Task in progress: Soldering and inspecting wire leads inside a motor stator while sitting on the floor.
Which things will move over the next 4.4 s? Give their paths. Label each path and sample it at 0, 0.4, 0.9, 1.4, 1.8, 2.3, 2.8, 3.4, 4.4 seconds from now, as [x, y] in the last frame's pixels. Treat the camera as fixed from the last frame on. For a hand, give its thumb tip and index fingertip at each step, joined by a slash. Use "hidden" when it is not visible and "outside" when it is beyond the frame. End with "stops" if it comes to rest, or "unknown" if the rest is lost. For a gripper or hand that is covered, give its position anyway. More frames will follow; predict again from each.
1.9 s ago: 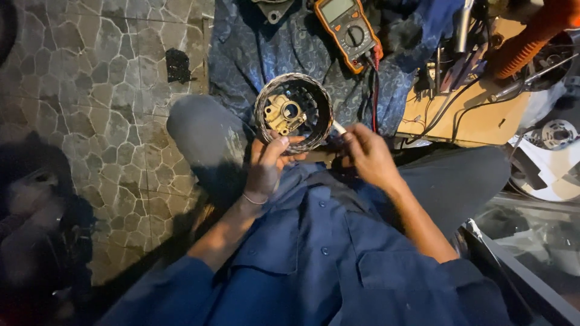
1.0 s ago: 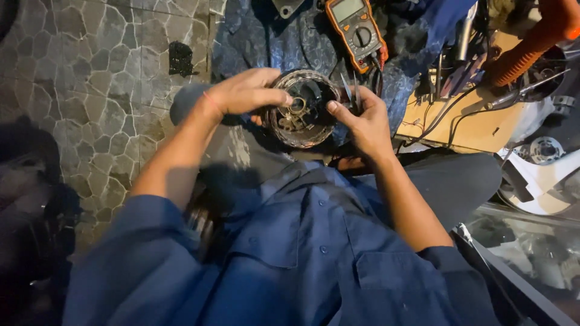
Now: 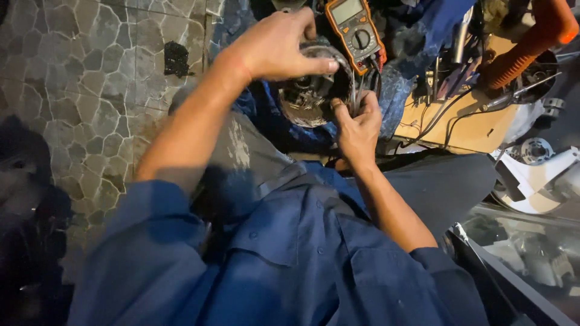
round motor stator with wire windings: [314, 87] [310, 83] [301, 81] [307, 99] [301, 84] [297, 90] [295, 85] [274, 65] [287, 71]
metal tweezers: [355, 96] [348, 101] [349, 97] [350, 92] hidden hidden hidden [332, 97] [332, 97]
orange soldering gun: [535, 42] [535, 42] [535, 42] [535, 42] [535, 42] [535, 42] [535, 42] [535, 42] [553, 55]
left hand: [327, 69]/[302, 39] [310, 98]/[274, 69] [278, 88]/[268, 58] [290, 97]/[282, 76] [280, 89]/[273, 70] [275, 94]/[262, 63] [275, 92]/[263, 71] [252, 72]/[258, 77] [272, 94]/[254, 64]
right hand: [338, 103]/[344, 101] [327, 106]/[336, 109] [354, 106]/[359, 106] [326, 98]/[339, 82] [345, 95]/[345, 83] [323, 85]/[324, 77] [316, 82]/[318, 75] [386, 65]/[397, 52] [528, 54]/[537, 48]

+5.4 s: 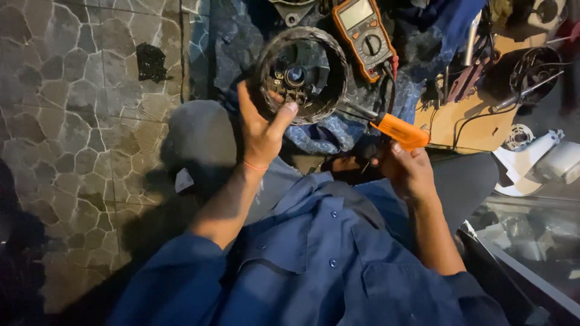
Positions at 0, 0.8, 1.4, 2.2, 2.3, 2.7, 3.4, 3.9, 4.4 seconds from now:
round motor stator with wire windings: [302, 76] [280, 60] [280, 63] [299, 72] [303, 75] [305, 77] [305, 81] [311, 85] [313, 87]
orange soldering gun: [400, 131] [402, 129] [428, 139] [429, 131] [423, 130] [402, 135] [386, 138] [381, 136] [379, 134]
left hand: [296, 106]/[272, 84] [268, 86]/[263, 79] [250, 76]/[262, 83] [287, 104]/[273, 80] [293, 107]/[276, 81] [294, 102]/[270, 88] [297, 104]/[270, 91] [301, 108]/[276, 94] [301, 108]/[276, 94]
right hand: [396, 143]/[393, 139] [407, 138]/[398, 133] [428, 150]/[422, 136] [423, 141]/[426, 134] [420, 143]/[419, 135] [403, 138]/[400, 138] [389, 144]/[385, 146] [386, 141]/[376, 141] [386, 135]/[367, 147]

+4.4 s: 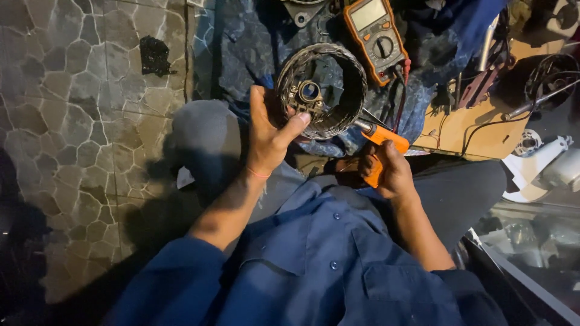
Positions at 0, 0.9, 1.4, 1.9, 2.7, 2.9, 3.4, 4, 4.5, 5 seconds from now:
right hand: [392, 141]/[372, 152] [381, 144]/[377, 144] [377, 144]/[379, 140] [378, 144]/[379, 140] [377, 146]/[379, 143] [373, 144]/[375, 140] [372, 142]/[371, 140] [376, 145]/[373, 140] stops

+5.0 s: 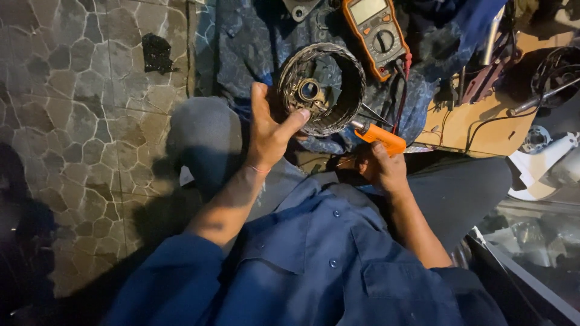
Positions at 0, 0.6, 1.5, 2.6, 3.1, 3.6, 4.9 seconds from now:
round motor stator with wire windings: [321, 90] [318, 85] [297, 66] stops
orange soldering gun: [382, 139] [380, 135] [381, 107] stops
left hand: [308, 108]/[286, 91] [306, 103]/[283, 89] [285, 90]/[261, 78] [279, 95]/[258, 81] stops
right hand: [377, 145]/[377, 137] [374, 141]/[375, 137] [374, 114]/[375, 112] [377, 113]/[380, 110] [379, 115]/[381, 110] [371, 114]/[375, 111] [375, 115]/[375, 110]

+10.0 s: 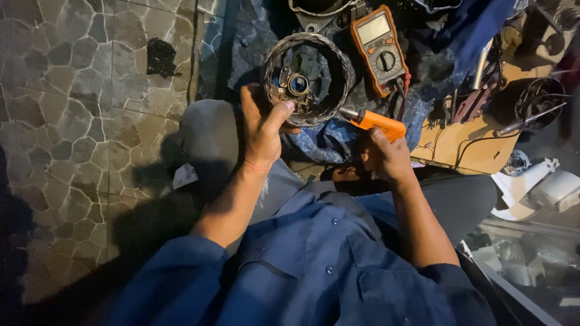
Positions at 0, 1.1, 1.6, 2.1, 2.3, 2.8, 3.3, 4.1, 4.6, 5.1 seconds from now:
round motor stator with wire windings: [308, 79] [316, 83] [322, 93] [337, 109] [341, 110] [331, 81] [324, 74] [317, 91] [327, 98] [332, 103]
orange soldering gun: [380, 124] [379, 128] [381, 131] [380, 133] [381, 133] [396, 141] [415, 149] [397, 146] [389, 142] [385, 140]
left hand: [291, 99]/[271, 90] [302, 104]/[282, 83] [299, 117]/[284, 100] [318, 137]/[300, 115] [322, 143]/[307, 122] [331, 120]/[299, 79] [321, 101]/[291, 68] [304, 118]/[287, 105] [312, 123]/[294, 110] [316, 126]/[299, 115]
right hand: [376, 131]/[377, 128] [373, 134]/[377, 134] [374, 136]/[379, 137] [377, 140]/[375, 138] [379, 139]/[377, 137] [386, 148]/[388, 145] [406, 151]/[405, 150] [395, 149]/[393, 150] [391, 143]/[382, 145] [386, 145]/[380, 145]

